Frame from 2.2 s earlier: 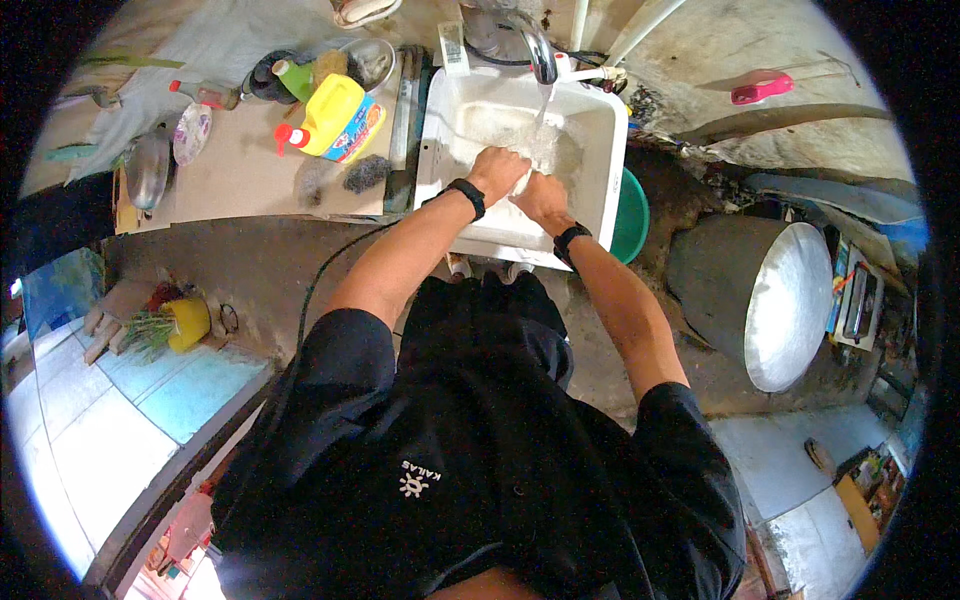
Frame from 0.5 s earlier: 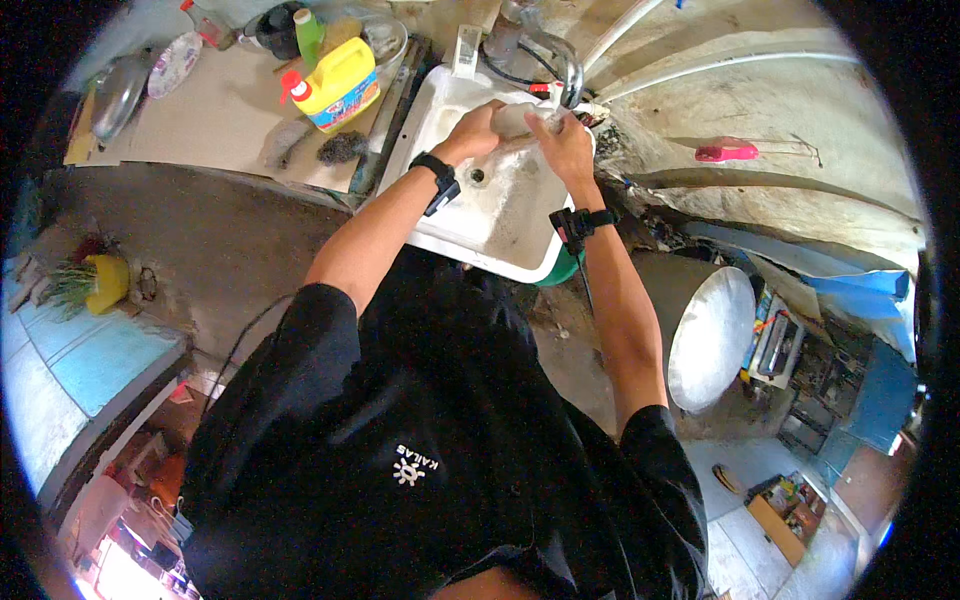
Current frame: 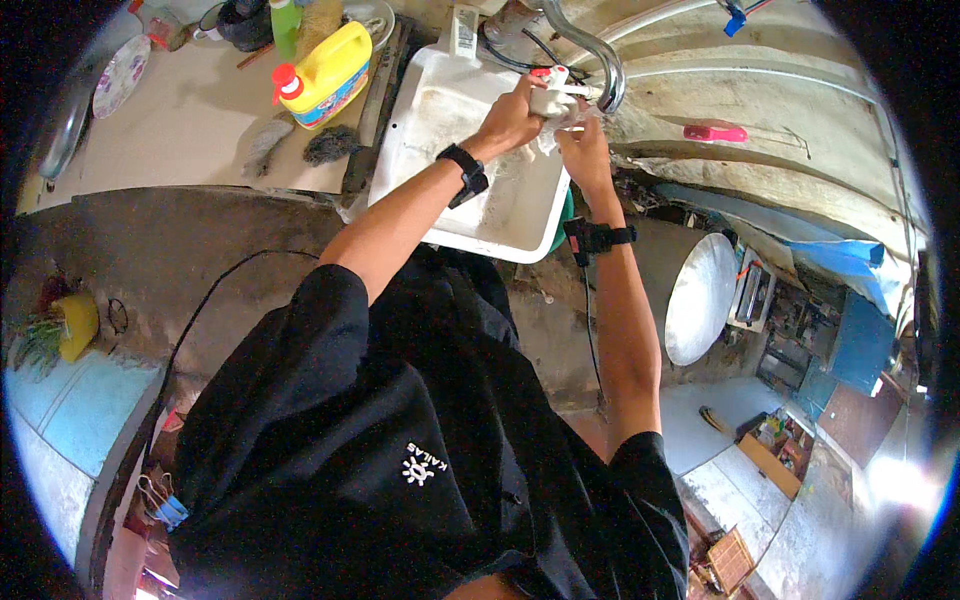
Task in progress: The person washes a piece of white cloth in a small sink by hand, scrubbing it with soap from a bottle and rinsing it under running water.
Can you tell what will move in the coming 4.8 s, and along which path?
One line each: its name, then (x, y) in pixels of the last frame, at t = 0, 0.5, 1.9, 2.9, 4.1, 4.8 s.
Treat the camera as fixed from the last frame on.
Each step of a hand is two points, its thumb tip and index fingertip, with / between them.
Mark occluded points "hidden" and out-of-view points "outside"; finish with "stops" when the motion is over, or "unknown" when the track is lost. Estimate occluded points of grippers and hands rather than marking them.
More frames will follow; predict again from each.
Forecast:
white cloth: (555, 117) (528, 105) (554, 153) (522, 122) (534, 90) (527, 157)
left hand: (554, 121)/(550, 94) (521, 86)/(520, 78) (603, 129)/(600, 121) (510, 111)/(548, 122) (534, 107)/(535, 104) (517, 151)/(557, 143)
right hand: (564, 134)/(578, 115) (560, 106)/(562, 107) (588, 154)/(576, 148) (503, 145)/(508, 121) (522, 130)/(529, 116) (519, 180)/(507, 177)

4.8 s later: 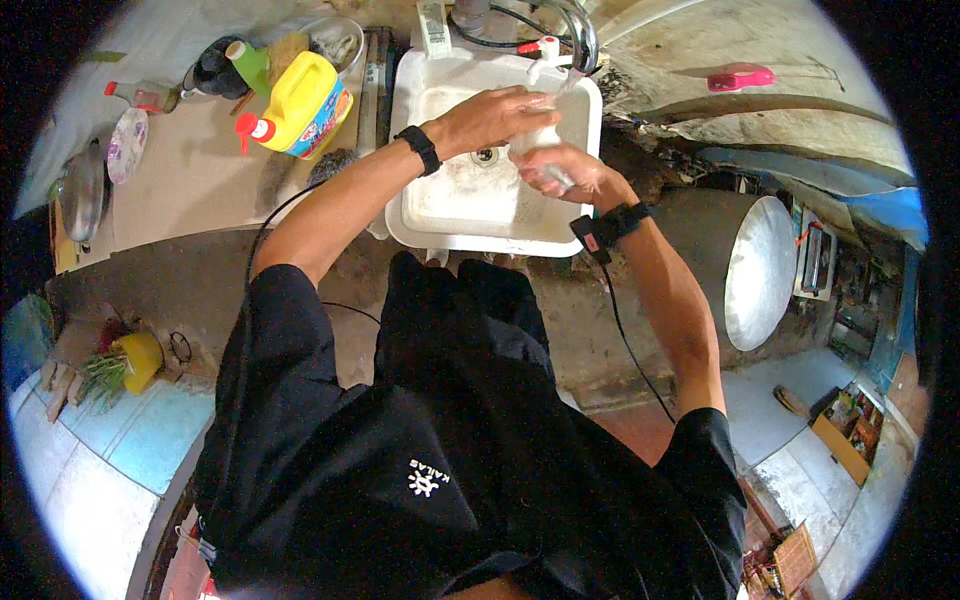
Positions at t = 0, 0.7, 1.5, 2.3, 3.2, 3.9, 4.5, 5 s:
white cloth: (537, 145) (507, 179) (544, 109) (533, 107) (528, 114) (513, 115) (530, 91) (535, 78)
left hand: (527, 141)/(565, 125) (511, 204)/(511, 186) (529, 92)/(540, 100) (514, 85)/(535, 88) (451, 106)/(470, 102) (448, 97)/(471, 85) (458, 80)/(471, 72) (553, 104)/(546, 94)
right hand: (531, 172)/(521, 171) (525, 192)/(527, 172) (557, 119)/(545, 125) (571, 121)/(558, 119) (612, 139)/(596, 126) (602, 149)/(583, 131) (630, 114)/(614, 91) (560, 104)/(543, 89)

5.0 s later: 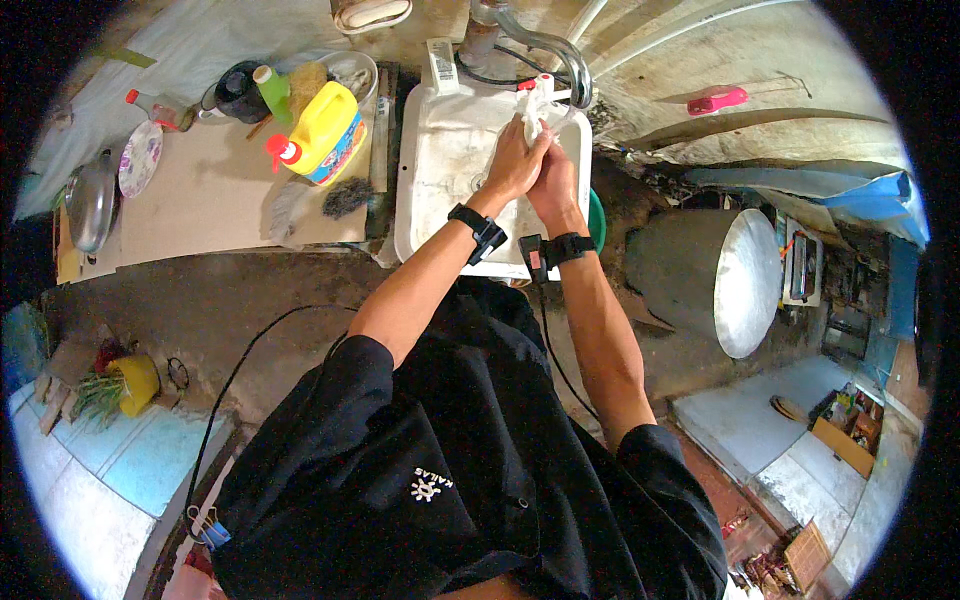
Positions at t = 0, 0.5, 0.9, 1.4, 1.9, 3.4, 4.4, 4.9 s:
white cloth: (534, 117) (530, 134) (534, 147) (517, 162) (533, 155) (512, 229) (540, 129) (533, 152)
left hand: (550, 141)/(544, 132) (523, 153)/(514, 148) (536, 148)/(537, 153) (527, 165)/(528, 158) (506, 167)/(534, 131) (511, 254)/(502, 244) (546, 154)/(537, 142) (537, 147)/(528, 159)
right hand: (557, 141)/(541, 128) (557, 140)/(555, 131) (559, 151)/(563, 142) (538, 150)/(516, 158) (544, 165)/(537, 166) (531, 233)/(531, 224) (543, 144)/(556, 140) (558, 153)/(562, 141)

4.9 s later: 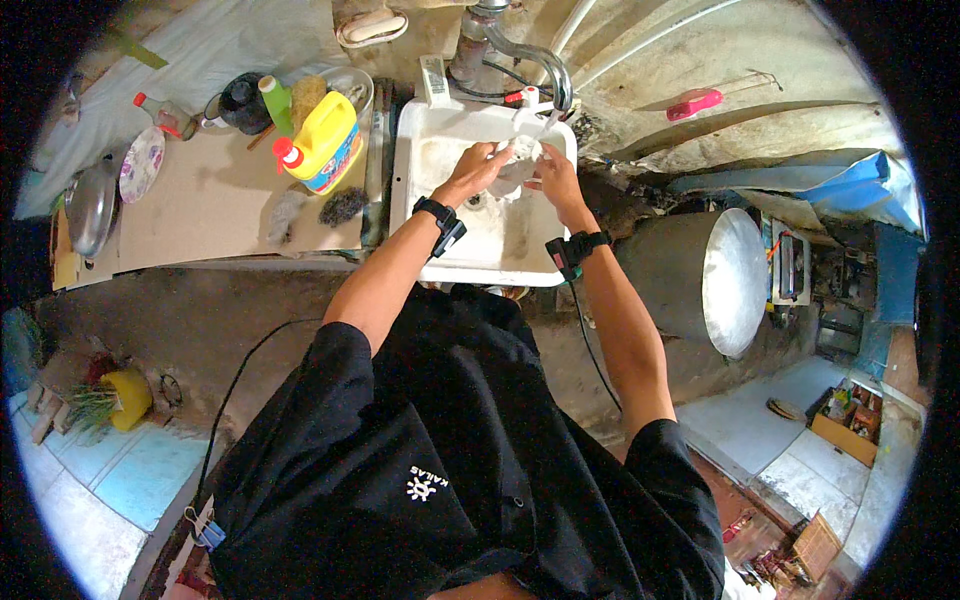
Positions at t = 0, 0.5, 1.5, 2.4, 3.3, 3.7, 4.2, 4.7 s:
white cloth: (516, 162) (510, 165) (524, 147) (516, 178) (530, 171) (509, 217) (512, 180) (519, 148)
left hand: (520, 157)/(512, 170) (514, 152)/(498, 163) (496, 163)/(492, 166) (533, 182)/(519, 182) (530, 181)/(547, 151) (504, 225)/(502, 224) (510, 202)/(504, 171) (521, 169)/(520, 144)
right hand: (541, 162)/(544, 151) (531, 163)/(533, 161) (553, 163)/(551, 162) (513, 205)/(511, 197) (527, 189)/(521, 196) (511, 236)/(527, 235) (512, 200)/(526, 183) (519, 162)/(527, 155)

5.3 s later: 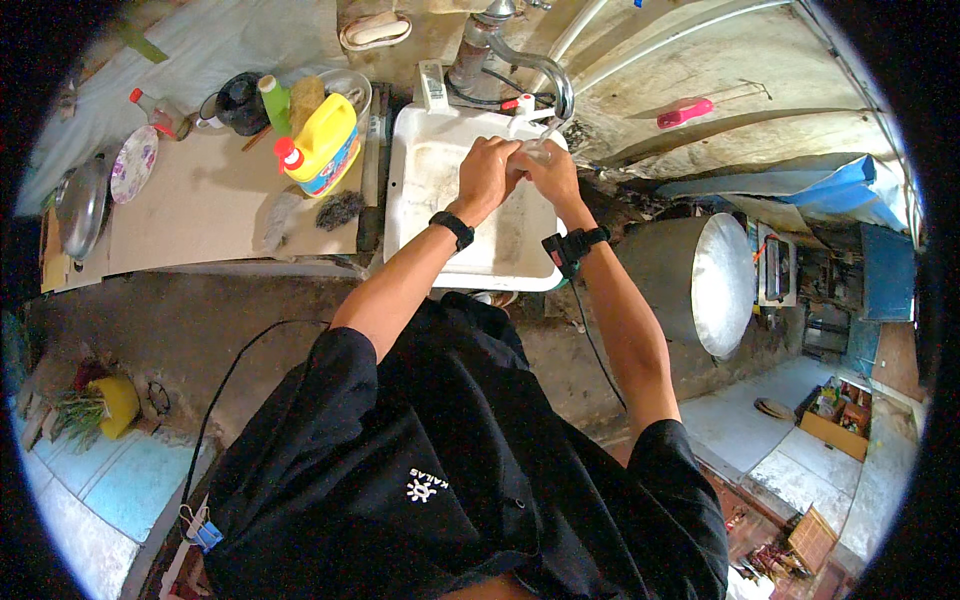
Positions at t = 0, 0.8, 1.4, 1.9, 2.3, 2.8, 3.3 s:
white cloth: (530, 153) (531, 160) (521, 150) (518, 152) (526, 179) (509, 186) (503, 170)
left hand: (527, 176)/(525, 156) (531, 160)/(538, 173) (529, 169)/(527, 172) (530, 171)/(527, 177) (493, 157)/(500, 158) (487, 182)/(491, 182) (473, 165)/(469, 169)
right hand: (526, 163)/(538, 155) (530, 198)/(552, 180) (539, 180)/(546, 171) (534, 172)/(538, 169) (561, 170)/(546, 170) (558, 186)/(549, 178) (551, 164)/(538, 160)

